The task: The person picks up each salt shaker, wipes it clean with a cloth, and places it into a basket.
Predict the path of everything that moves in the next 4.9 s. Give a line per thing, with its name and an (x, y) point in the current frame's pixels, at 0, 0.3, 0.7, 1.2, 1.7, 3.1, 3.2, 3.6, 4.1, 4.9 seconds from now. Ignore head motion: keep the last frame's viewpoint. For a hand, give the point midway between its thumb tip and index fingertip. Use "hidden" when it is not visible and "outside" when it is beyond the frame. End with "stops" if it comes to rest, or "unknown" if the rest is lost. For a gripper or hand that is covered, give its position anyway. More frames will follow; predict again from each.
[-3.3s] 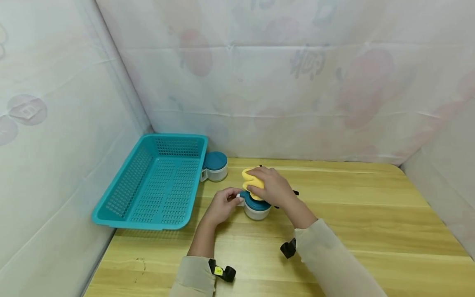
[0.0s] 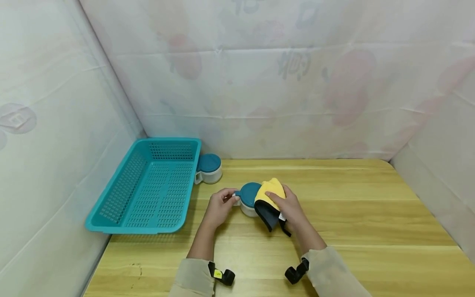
yellow and black cloth: (269, 203) (270, 203) (272, 206) (274, 208) (275, 208) (271, 217) (271, 218) (266, 223) (267, 227) (280, 199)
right hand: (278, 187) (280, 188) (280, 192) (280, 195) (279, 194) (275, 205) (275, 207) (272, 211) (270, 216) (285, 186)

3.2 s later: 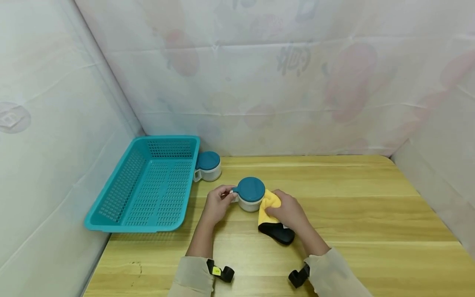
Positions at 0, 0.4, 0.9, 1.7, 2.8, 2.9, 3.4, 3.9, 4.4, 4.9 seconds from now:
yellow and black cloth: (271, 215) (266, 221) (267, 225) (280, 196) (249, 198) (250, 198) (253, 203) (260, 209) (258, 224) (242, 221)
right hand: (274, 205) (272, 209) (270, 214) (284, 184) (251, 193) (252, 195) (255, 204) (265, 212) (260, 226) (247, 223)

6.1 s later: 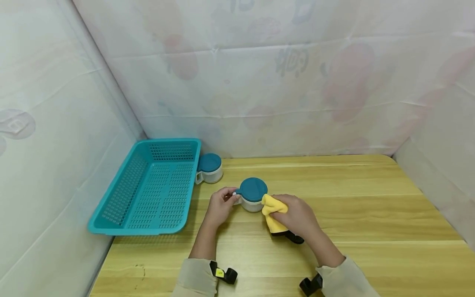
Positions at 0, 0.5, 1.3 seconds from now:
yellow and black cloth: (275, 216) (267, 225) (252, 229)
right hand: (277, 208) (269, 218) (256, 220)

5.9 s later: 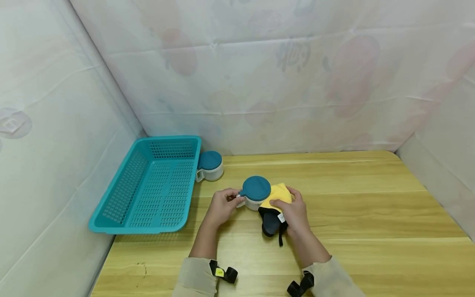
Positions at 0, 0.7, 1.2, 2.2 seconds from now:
white salt shaker with teal lid: (255, 192) (258, 200) (259, 202) (261, 206)
yellow and black cloth: (275, 206) (281, 201) (278, 198) (262, 187)
right hand: (287, 194) (283, 190) (278, 189) (268, 188)

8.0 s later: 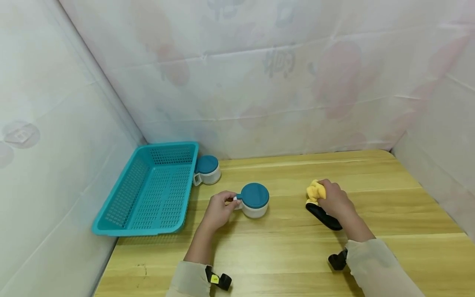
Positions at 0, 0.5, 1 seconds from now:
white salt shaker with teal lid: (255, 200) (252, 195) (247, 192)
left hand: (247, 201) (245, 197) (238, 194)

